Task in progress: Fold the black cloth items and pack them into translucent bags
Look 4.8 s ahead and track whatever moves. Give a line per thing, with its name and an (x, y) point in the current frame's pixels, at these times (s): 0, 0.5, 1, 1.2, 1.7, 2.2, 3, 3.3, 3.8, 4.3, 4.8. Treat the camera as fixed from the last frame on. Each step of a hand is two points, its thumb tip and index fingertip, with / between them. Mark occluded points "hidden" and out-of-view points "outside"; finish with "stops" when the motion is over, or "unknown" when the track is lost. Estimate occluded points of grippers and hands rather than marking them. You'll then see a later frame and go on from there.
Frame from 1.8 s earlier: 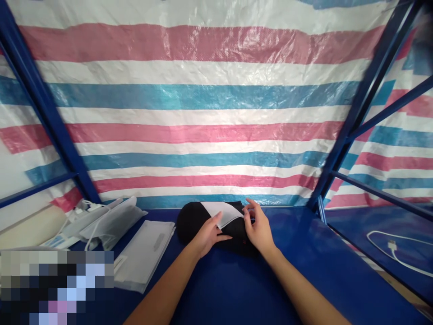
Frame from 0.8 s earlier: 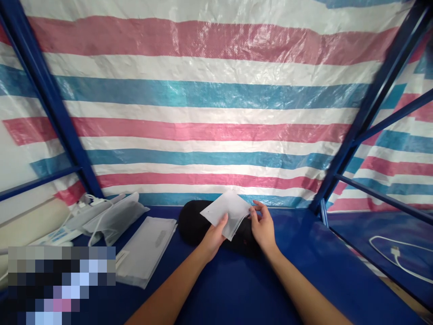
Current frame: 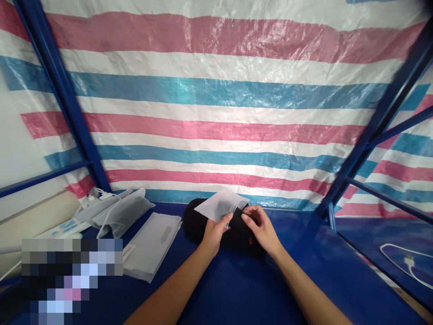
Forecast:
translucent zip bag: (221, 206) (227, 206) (226, 203) (226, 204) (230, 203) (228, 207) (227, 204) (226, 203) (224, 203) (227, 206) (234, 208)
small rolled black cloth: (236, 217) (243, 215) (237, 205) (232, 203) (233, 199) (230, 203) (228, 203) (227, 201) (225, 200) (232, 206) (239, 213)
left hand: (232, 214)/(227, 205) (238, 220)/(241, 216) (241, 220)/(239, 213) (243, 223)/(242, 215) (244, 223)/(241, 210) (239, 219)/(231, 206) (234, 215)/(232, 206) (235, 217)/(234, 208) (237, 219)/(237, 209) (230, 211)/(228, 203) (230, 212)/(238, 215)
right hand: (245, 217)/(247, 213) (250, 210)/(254, 214) (242, 219)/(250, 216) (245, 217)/(245, 219) (248, 213)/(249, 218) (247, 213)/(246, 218) (243, 219)/(242, 221) (241, 221)/(241, 221) (241, 222)/(239, 221) (246, 216)/(242, 215) (236, 227)/(233, 221)

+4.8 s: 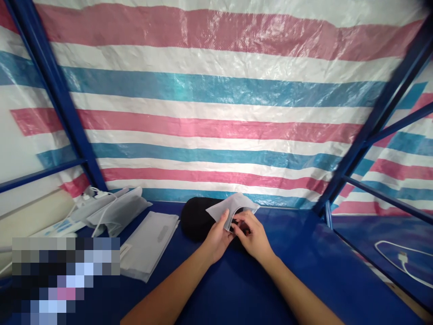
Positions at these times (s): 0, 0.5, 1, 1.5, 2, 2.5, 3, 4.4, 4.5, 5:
translucent zip bag: (232, 207) (236, 213) (235, 213) (235, 214) (228, 209) (221, 208) (217, 204) (239, 213) (239, 213) (220, 211)
small rolled black cloth: (237, 212) (240, 213) (241, 212) (236, 214) (228, 208) (222, 209) (215, 206) (236, 213) (235, 213) (219, 214)
left hand: (228, 211)/(236, 214) (229, 212)/(243, 221) (234, 217)/(238, 235) (237, 222)/(233, 237) (211, 207)/(205, 217) (223, 211)/(225, 213) (234, 222)/(240, 219) (217, 209)/(220, 209) (220, 211)/(223, 211) (202, 199)/(203, 201)
right hand: (234, 226)/(231, 220) (234, 226)/(232, 224) (238, 222)/(234, 222) (238, 226)/(227, 223) (241, 217)/(247, 199) (239, 219)/(236, 220) (237, 222)/(234, 223) (261, 203)/(261, 206) (259, 204)/(259, 207) (254, 206)/(253, 206)

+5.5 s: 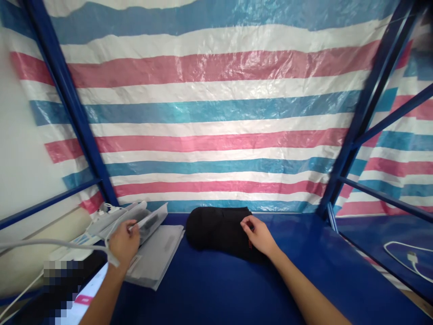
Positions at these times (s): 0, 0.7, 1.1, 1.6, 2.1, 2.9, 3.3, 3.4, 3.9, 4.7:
black cloth stack with orange logo: (223, 232) (224, 230) (224, 235) (237, 274) (233, 277) stops
plain black cloth: hidden hidden hidden (227, 233) (236, 236) (231, 236) (231, 233) (231, 234) (223, 236) (252, 233)
left hand: (136, 226)/(134, 221) (203, 243)/(205, 236) (202, 256)/(208, 244) (194, 287)/(212, 273) (209, 222)/(209, 217) (202, 229)/(201, 224) (203, 226)/(204, 216) (203, 227)/(207, 216) (206, 225)/(212, 216) (245, 240)/(251, 235)
right hand: (242, 223)/(242, 226) (249, 251)/(245, 248) (249, 246)/(247, 247) (275, 260)/(260, 242) (260, 215)/(261, 219) (257, 221)/(259, 215) (260, 218)/(259, 209) (258, 218)/(259, 210) (234, 243)/(229, 241) (260, 216)/(259, 221)

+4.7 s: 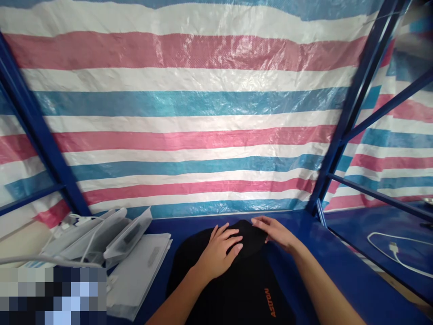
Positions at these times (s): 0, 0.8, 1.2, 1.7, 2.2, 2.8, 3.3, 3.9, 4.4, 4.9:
plain black cloth: (246, 238) (241, 237) (240, 236) (242, 240) (242, 243) (232, 245) (237, 240) (233, 237) stops
left hand: (240, 247)/(245, 241) (230, 238)/(228, 221) (231, 238)/(222, 220) (230, 239)/(226, 228) (230, 232)/(228, 225) (231, 240)/(230, 231) (225, 236)/(232, 231) (226, 249)/(232, 236) (230, 244)/(233, 242) (230, 239)/(233, 238)
right hand: (254, 219)/(252, 224) (250, 222)/(250, 220) (248, 221)/(249, 218) (251, 230)/(256, 233) (246, 228)/(249, 229) (236, 239)/(237, 234) (243, 232)/(241, 226) (245, 248)/(236, 239) (237, 236)/(240, 240) (236, 232)/(238, 235)

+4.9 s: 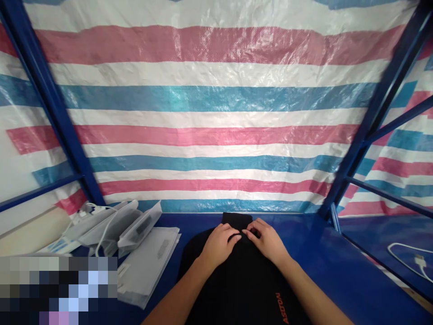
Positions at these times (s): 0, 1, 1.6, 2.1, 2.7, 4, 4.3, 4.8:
left hand: (239, 236)/(242, 236) (233, 240)/(238, 234) (230, 240)/(239, 238) (234, 235)/(240, 235) (231, 240)/(240, 233) (237, 244)/(239, 236) stops
right hand: (246, 230)/(247, 233) (247, 245)/(241, 235) (248, 243)/(241, 233) stops

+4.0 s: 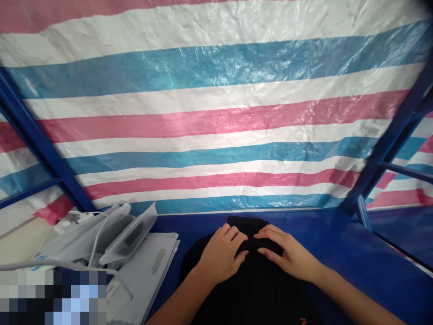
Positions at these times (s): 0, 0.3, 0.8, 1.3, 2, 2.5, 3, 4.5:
left hand: (245, 252)/(247, 242) (246, 252)/(248, 243) (246, 253)/(248, 243) (245, 251)/(249, 242) (251, 252)/(252, 247) (247, 243)/(251, 243) (253, 254)/(254, 237) (242, 255)/(249, 227)
right hand: (261, 251)/(255, 240) (262, 251)/(254, 240) (262, 251)/(254, 239) (261, 254)/(254, 238) (263, 249)/(257, 243) (260, 252)/(254, 242) (260, 253)/(251, 238) (261, 248)/(257, 229)

